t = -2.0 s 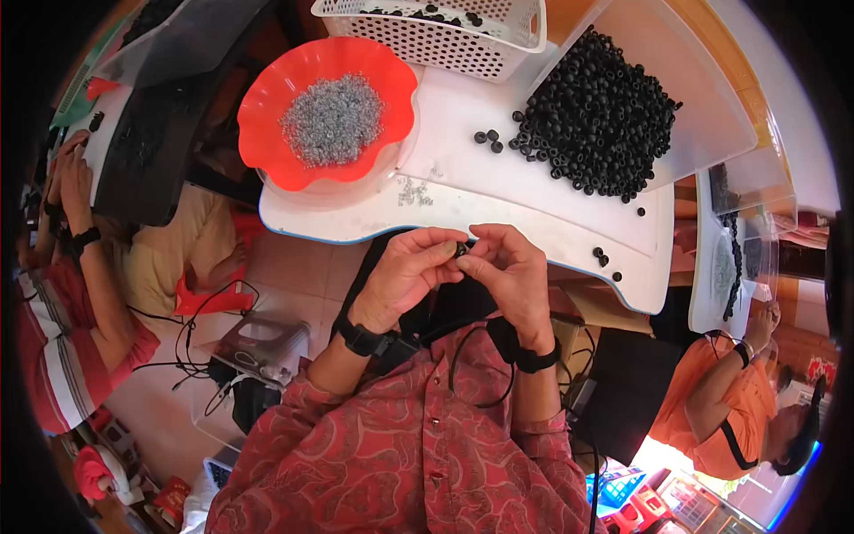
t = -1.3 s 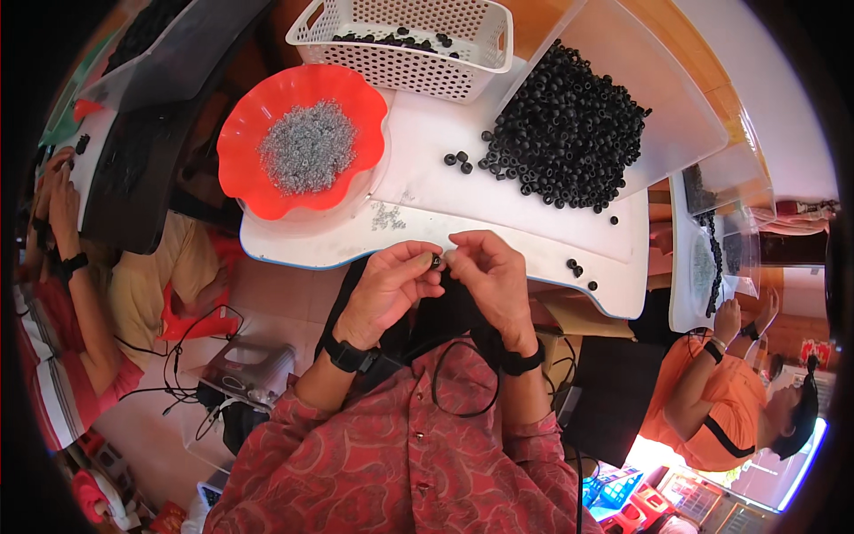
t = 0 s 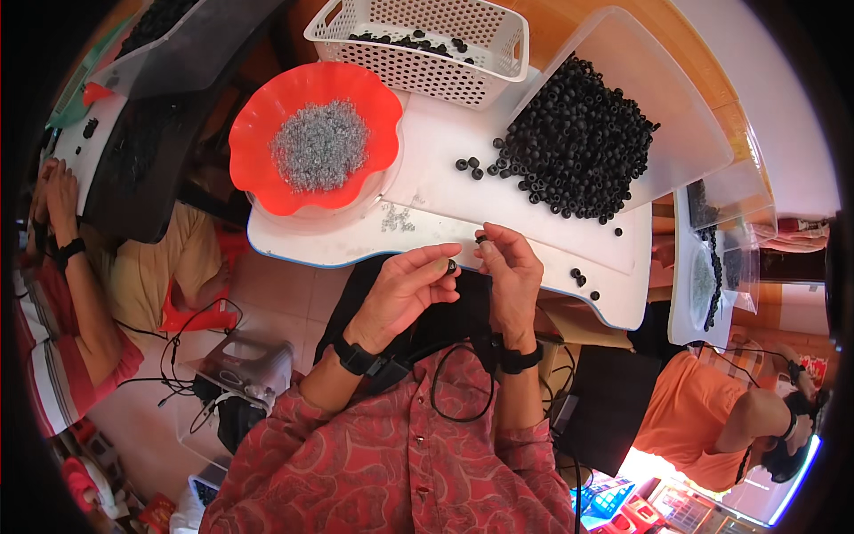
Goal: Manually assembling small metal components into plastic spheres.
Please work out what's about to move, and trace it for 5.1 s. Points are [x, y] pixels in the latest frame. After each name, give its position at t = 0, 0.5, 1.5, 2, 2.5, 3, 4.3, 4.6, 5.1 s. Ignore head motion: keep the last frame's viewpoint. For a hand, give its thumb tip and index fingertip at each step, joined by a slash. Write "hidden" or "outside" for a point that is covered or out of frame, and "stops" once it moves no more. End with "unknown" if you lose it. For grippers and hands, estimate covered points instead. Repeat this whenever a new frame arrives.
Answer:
small black plastic plug: [480, 239] [469, 257] [466, 263] [468, 267] [467, 267] [468, 269] [469, 274] [469, 276] [462, 282]
left hand: [439, 260]/[456, 248] [435, 259]/[455, 252] [442, 264]/[455, 255] [443, 264]/[456, 256] [443, 262]/[457, 256] [444, 264]/[458, 257] [444, 271]/[458, 262] stops
right hand: [486, 244]/[486, 227] [475, 261]/[483, 240] [468, 272]/[473, 256] [472, 274]/[481, 257] [474, 273]/[484, 255] [475, 274]/[485, 256] [469, 283]/[483, 265] [469, 287]/[482, 268] [462, 287]/[476, 266]

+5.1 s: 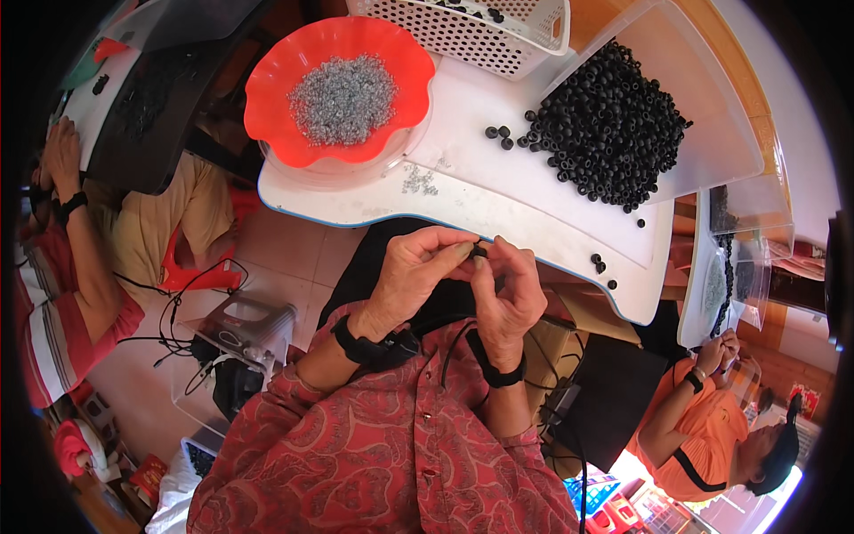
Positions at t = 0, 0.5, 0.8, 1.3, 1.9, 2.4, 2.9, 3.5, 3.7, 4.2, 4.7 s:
black plastic sphere: [476, 251] [466, 246] [459, 243] [462, 259] [470, 267] [470, 255] [471, 264] [468, 250] [465, 240] [496, 180] hidden
left hand: [463, 246]/[477, 238] [468, 255]/[474, 246] [448, 236]/[465, 230] [444, 250]/[467, 243] [452, 259]/[472, 253] [440, 249]/[477, 239] [450, 267]/[475, 248] [453, 252]/[479, 235] [452, 236]/[468, 232] [453, 197]/[469, 200] [443, 196]/[454, 199]
right hand: [482, 259]/[499, 239] [475, 264]/[497, 232] [487, 266]/[507, 237] [471, 263]/[469, 221] [435, 276]/[453, 231] [428, 278]/[473, 220] [429, 279]/[465, 226] [449, 269]/[484, 216] [469, 253]/[478, 225] [507, 185]/[505, 179] [559, 48]/[549, 42]

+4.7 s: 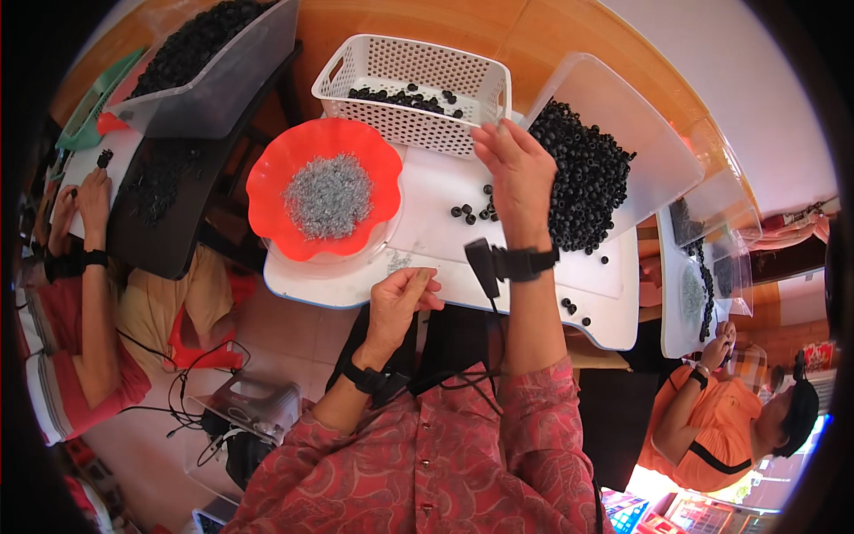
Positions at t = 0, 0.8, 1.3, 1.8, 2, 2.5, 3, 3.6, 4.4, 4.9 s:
black plastic sphere: hidden hidden hidden hidden [472, 228] [472, 228] [472, 228] [472, 228] [472, 231] [477, 262]
small metal spring: hidden hidden hidden hidden hidden hidden [426, 261] [454, 278] [485, 281] [486, 284]
left hand: [423, 273]/[434, 273] [425, 276]/[435, 276] [428, 277]/[432, 276] [426, 277]/[431, 274] [422, 280]/[432, 276] [421, 287]/[425, 290] [417, 271]/[423, 268] [447, 271]/[453, 284] [474, 237]/[466, 223] [463, 257]/[474, 249]
right hand: [504, 127]/[496, 121] [529, 253]/[530, 243] [478, 236]/[476, 218] [471, 242]/[458, 226] [482, 244]/[476, 226] [434, 252]/[434, 242] [437, 261]/[440, 257] [458, 287]/[462, 279] [486, 289]/[490, 284] [489, 291]/[493, 287]

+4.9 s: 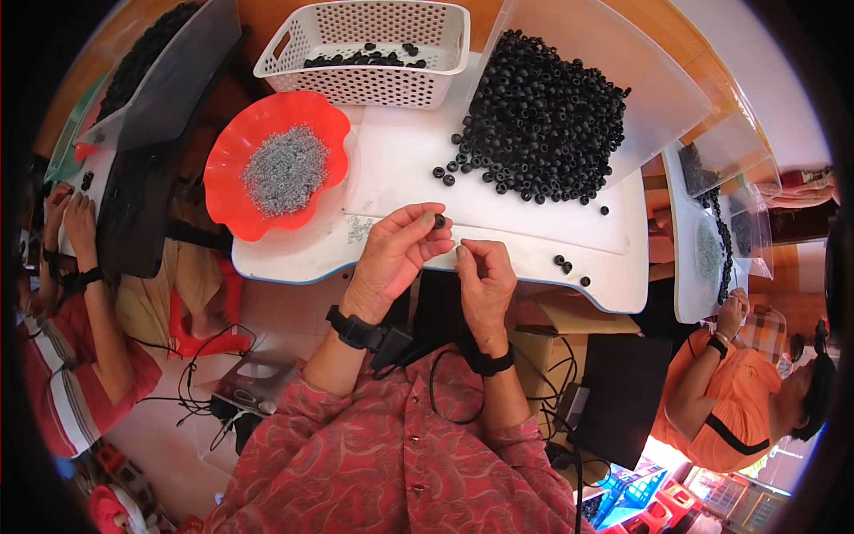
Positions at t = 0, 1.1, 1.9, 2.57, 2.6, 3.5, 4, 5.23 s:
black plastic sphere: [439, 220] [435, 249] [433, 259] [430, 255] [429, 253] [431, 248] [431, 252] hidden
small metal spring: [459, 243] [447, 252] [436, 261] hidden hidden hidden hidden hidden
left hand: [424, 216]/[438, 207] [420, 243]/[437, 235] [422, 257]/[437, 251] [419, 250]/[437, 244] stops
right hand: [462, 251]/[467, 247] [453, 262]/[455, 253] [439, 266]/[442, 263] [438, 254]/[440, 254] [437, 252]/[439, 252] [546, 69]/[547, 64] [523, 51]/[534, 39] [515, 67]/[530, 59]

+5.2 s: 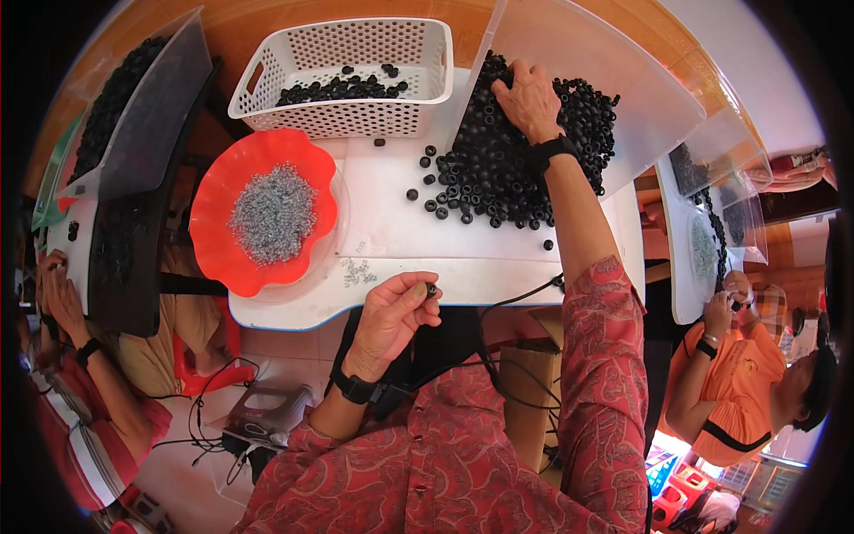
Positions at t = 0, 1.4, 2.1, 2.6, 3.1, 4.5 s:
black plastic sphere: hidden [431, 284] [432, 281] [433, 281] hidden [403, 296]
right hand: [502, 82]/[516, 72] [418, 220]/[430, 215] [430, 205]/[441, 193] [449, 183]/[450, 178] [509, 182]/[502, 173] [400, 228]/[398, 219]

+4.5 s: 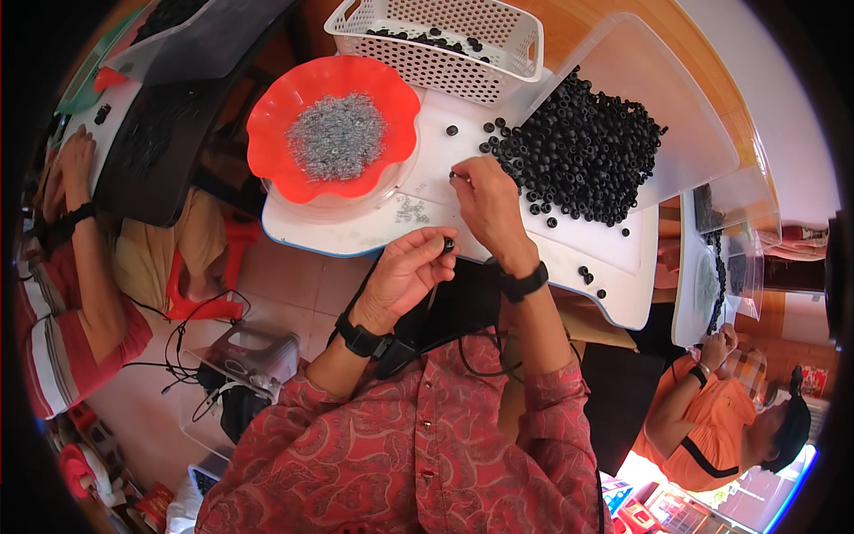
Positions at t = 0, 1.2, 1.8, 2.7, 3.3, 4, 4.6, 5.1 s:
black plastic sphere: [448, 244] [484, 257] [488, 258] [490, 261] [489, 270] [486, 273] [482, 276] [476, 274]
small black plastic plug: [452, 175] [500, 254] [504, 257] [502, 260] [502, 270] [499, 276] [494, 278] hidden
left hand: [435, 240]/[452, 232] [471, 249]/[490, 245] [475, 253]/[493, 247] [476, 257]/[493, 250] [475, 265]/[489, 254] [474, 267]/[484, 260] [476, 268]/[485, 262] [482, 278]/[483, 267]
right hand: [459, 182]/[460, 172] [498, 262]/[499, 251] [501, 266]/[500, 256] [499, 268]/[500, 260] [499, 277]/[504, 270] [496, 280]/[501, 272] [494, 282]/[499, 274] [483, 287]/[488, 277]

